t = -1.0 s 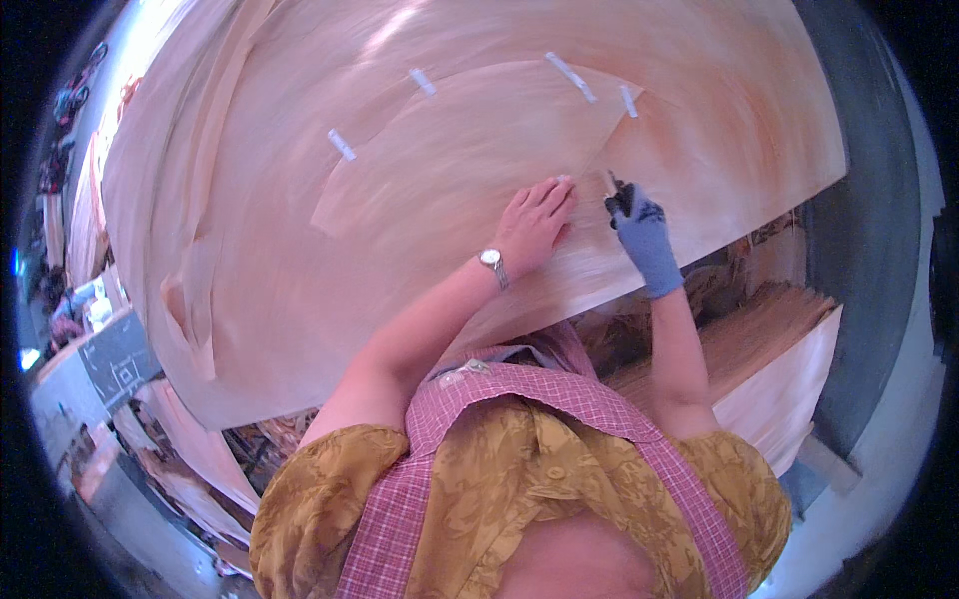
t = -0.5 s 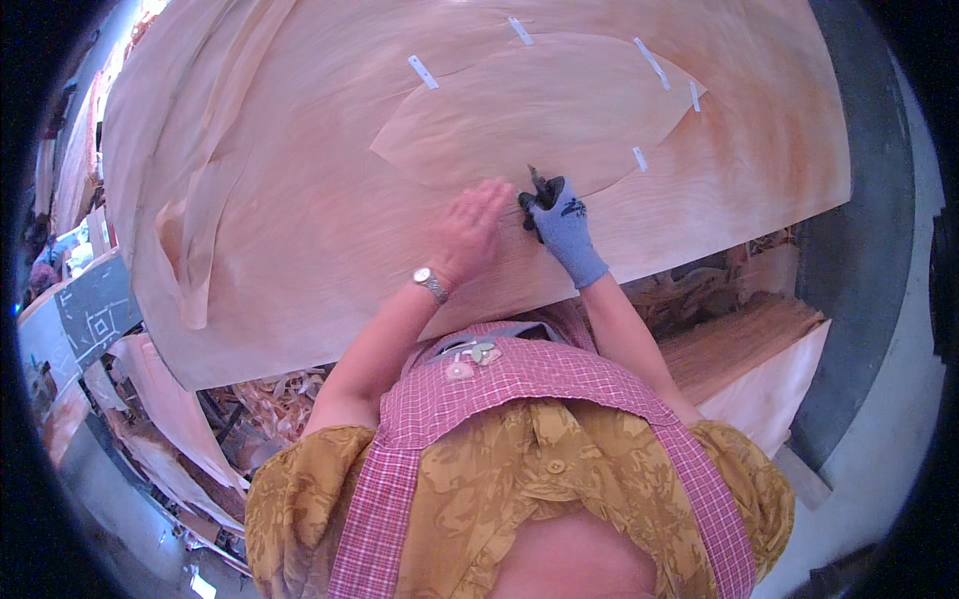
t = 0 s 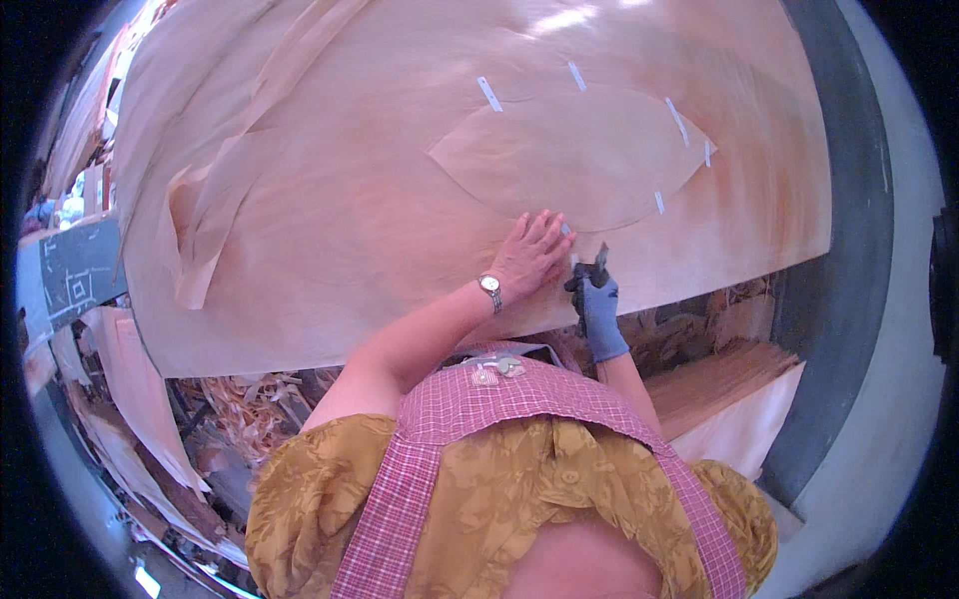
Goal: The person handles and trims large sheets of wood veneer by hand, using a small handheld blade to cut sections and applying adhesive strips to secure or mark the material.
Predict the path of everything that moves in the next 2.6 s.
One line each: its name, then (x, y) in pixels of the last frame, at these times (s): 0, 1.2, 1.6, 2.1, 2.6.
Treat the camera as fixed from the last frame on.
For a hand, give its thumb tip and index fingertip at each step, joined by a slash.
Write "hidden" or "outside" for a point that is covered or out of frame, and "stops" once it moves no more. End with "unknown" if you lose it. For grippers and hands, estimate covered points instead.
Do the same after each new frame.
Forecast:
small handheld blade: (601, 259) (511, 157) (705, 202) (708, 206) (666, 73)
large patched wood veneer sheet: (465, 157) (465, 157) (453, 106) (436, 61) (426, 48)
left hand: (558, 266)/(573, 234) (370, 184)/(355, 160) (341, 170)/(317, 144) (345, 189)/(318, 162) (372, 138)/(341, 110)
right hand: (581, 263)/(577, 263) (517, 169)/(526, 156) (699, 205)/(712, 195) (703, 208)/(714, 197) (666, 82)/(674, 71)

